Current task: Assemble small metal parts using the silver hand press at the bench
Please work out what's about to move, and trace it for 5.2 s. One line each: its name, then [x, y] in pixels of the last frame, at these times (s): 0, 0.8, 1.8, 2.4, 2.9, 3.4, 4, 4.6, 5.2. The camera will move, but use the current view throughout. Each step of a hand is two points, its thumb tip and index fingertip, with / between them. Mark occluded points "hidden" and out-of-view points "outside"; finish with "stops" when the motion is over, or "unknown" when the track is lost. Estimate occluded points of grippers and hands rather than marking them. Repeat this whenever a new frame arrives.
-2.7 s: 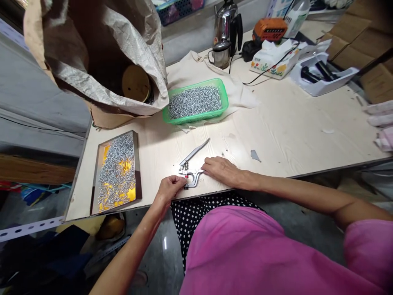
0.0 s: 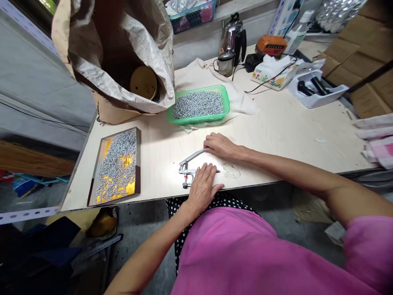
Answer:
silver hand press: [191, 170] [189, 173] [192, 171] [193, 170] [193, 170] [192, 173] [199, 169] [203, 166] [188, 169]
small metal pin: hidden hidden [179, 173] [185, 176] [185, 177] [185, 181] hidden hidden hidden
left hand: [220, 184]/[218, 167] [127, 172]/[130, 171] [180, 175]/[179, 177] [189, 176]/[183, 181] [191, 179]/[184, 184] [192, 181]/[182, 187] [199, 177]/[199, 159] [205, 169]/[205, 162] [210, 179]/[211, 166]
right hand: [206, 149]/[205, 147] [176, 147]/[176, 150] [204, 174]/[205, 173] [206, 171]/[204, 174] [205, 173]/[203, 173] [201, 177]/[193, 154] [207, 178]/[198, 154] [208, 168]/[203, 160] [204, 158]/[200, 151]

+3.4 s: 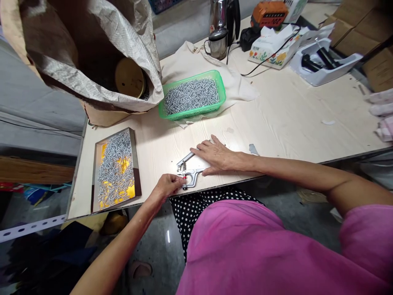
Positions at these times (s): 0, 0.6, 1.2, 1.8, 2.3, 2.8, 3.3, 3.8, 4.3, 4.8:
silver hand press: [192, 170] [198, 165] [201, 162] [187, 167] [190, 150] [189, 171] stops
small metal pin: hidden hidden hidden hidden hidden hidden hidden [169, 176] [181, 179] [181, 180]
left hand: [191, 180]/[182, 187] [199, 174]/[197, 156] [204, 165]/[203, 158] [210, 175]/[210, 162] [220, 185]/[213, 172] [173, 178]/[177, 174] [117, 172]/[121, 174] [165, 177]/[167, 175] [184, 178]/[181, 183] [186, 180]/[181, 185]
right hand: [201, 174]/[191, 151] [207, 174]/[195, 151] [207, 165]/[201, 156] [202, 154]/[198, 146] [183, 180]/[185, 179] [162, 135]/[161, 137] [186, 140]/[183, 137] [201, 171]/[202, 172] [203, 168]/[203, 173] [205, 167]/[203, 173]

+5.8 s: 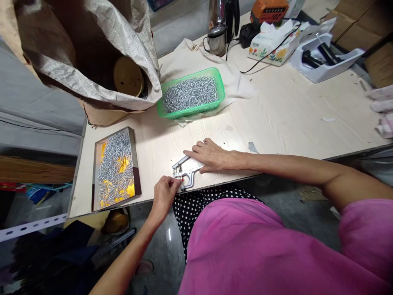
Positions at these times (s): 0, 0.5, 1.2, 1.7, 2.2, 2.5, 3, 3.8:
silver hand press: [187, 170] [195, 163] [191, 155] [182, 170] [189, 175] [188, 170] stops
left hand: [184, 178]/[180, 184] [198, 170]/[196, 152] [201, 169]/[199, 157] [218, 182]/[212, 165] [214, 186]/[209, 171] [127, 169]/[131, 169] [116, 169]/[120, 171] [181, 175]/[178, 180]
right hand: [199, 170]/[185, 153] [207, 170]/[201, 154] [201, 156]/[200, 150] [186, 161]/[183, 161] [164, 172]/[167, 173] [175, 93]/[175, 93] [198, 160]/[197, 161] [202, 168]/[205, 171]

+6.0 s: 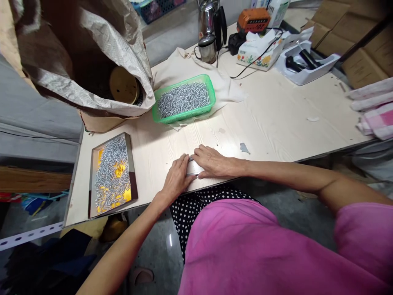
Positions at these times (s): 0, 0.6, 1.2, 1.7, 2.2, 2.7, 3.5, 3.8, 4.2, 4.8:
silver hand press: [192, 167] [193, 164] [182, 169] [188, 154] [186, 155] [183, 173] stops
small metal pin: hidden hidden hidden hidden hidden hidden [162, 180] [168, 179] [175, 178] [178, 180]
left hand: [193, 173]/[190, 157] [192, 165]/[191, 162] [209, 180]/[209, 167] [215, 186]/[210, 174] [215, 187]/[211, 175] [122, 191]/[125, 192] [158, 184]/[159, 185] [165, 181]/[168, 182] [176, 176]/[175, 179] [183, 179]/[178, 183]
right hand: [198, 175]/[195, 161] [195, 163]/[197, 162] [195, 145]/[193, 145] [177, 182]/[181, 181] [168, 187]/[171, 188] [176, 101]/[168, 88] [194, 172]/[197, 172] [194, 171]/[197, 171] stops

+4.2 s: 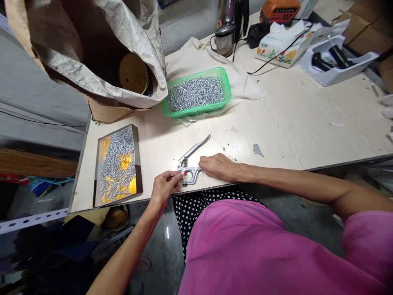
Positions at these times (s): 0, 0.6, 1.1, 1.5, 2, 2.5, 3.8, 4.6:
silver hand press: [192, 168] [192, 169] [192, 169] [192, 170] [192, 168] [202, 161] [185, 169] [190, 168]
left hand: [184, 174]/[182, 176] [191, 176]/[184, 180] [191, 178]/[184, 184] [192, 179]/[184, 186] [187, 177]/[182, 183] [203, 168]/[201, 150] [222, 180]/[216, 164] [133, 186]/[136, 188]
right hand: [203, 168]/[203, 170] [204, 167]/[203, 170] [202, 173]/[199, 160] [206, 173]/[195, 147] [206, 168]/[204, 155] [211, 170]/[205, 154] [188, 160]/[186, 159] [172, 108]/[173, 109]

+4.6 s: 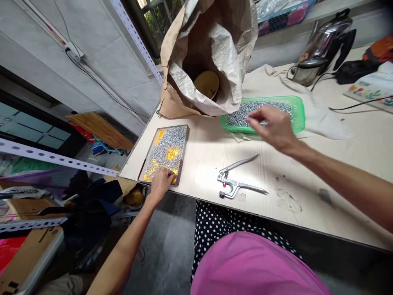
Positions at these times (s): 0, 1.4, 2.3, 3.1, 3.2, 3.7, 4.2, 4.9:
silver hand press: [232, 182] [232, 182] [232, 182] [232, 182] [232, 182] [232, 184] [234, 184] [244, 183]
small metal pin: hidden [212, 177] [227, 185] [227, 185] [227, 186] [227, 192] [225, 190] hidden
left hand: [173, 174]/[174, 177] [213, 180]/[210, 178] [235, 189]/[222, 189] [236, 193]/[220, 189] [237, 193]/[220, 190] [235, 199]/[220, 195] [228, 188]/[220, 191] [245, 187]/[245, 183]
right hand: [246, 120]/[242, 120] [245, 186]/[246, 186] [250, 182]/[245, 187] [247, 184]/[243, 186] [245, 186]/[244, 184] [248, 193]/[244, 167] [248, 190]/[246, 177] [253, 184]/[252, 185]

